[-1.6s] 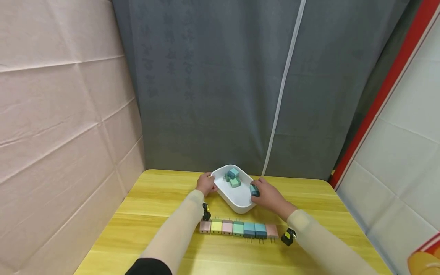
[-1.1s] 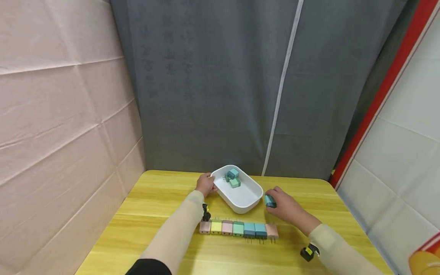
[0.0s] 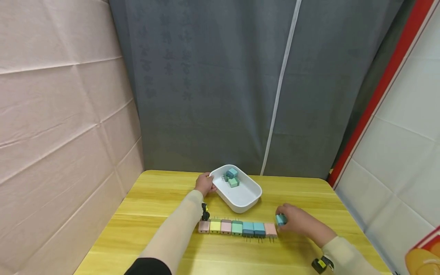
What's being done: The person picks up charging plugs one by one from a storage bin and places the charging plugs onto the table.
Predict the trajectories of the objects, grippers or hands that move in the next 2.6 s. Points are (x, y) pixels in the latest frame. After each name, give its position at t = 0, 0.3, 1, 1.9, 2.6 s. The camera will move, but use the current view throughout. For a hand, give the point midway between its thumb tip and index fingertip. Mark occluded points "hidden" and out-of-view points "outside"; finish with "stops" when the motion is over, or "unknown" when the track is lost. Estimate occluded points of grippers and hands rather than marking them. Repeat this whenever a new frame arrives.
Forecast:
blue charging plug: (280, 219) (280, 222) (279, 227) stops
right hand: (278, 226) (277, 229) (277, 233) (275, 234) (265, 207)

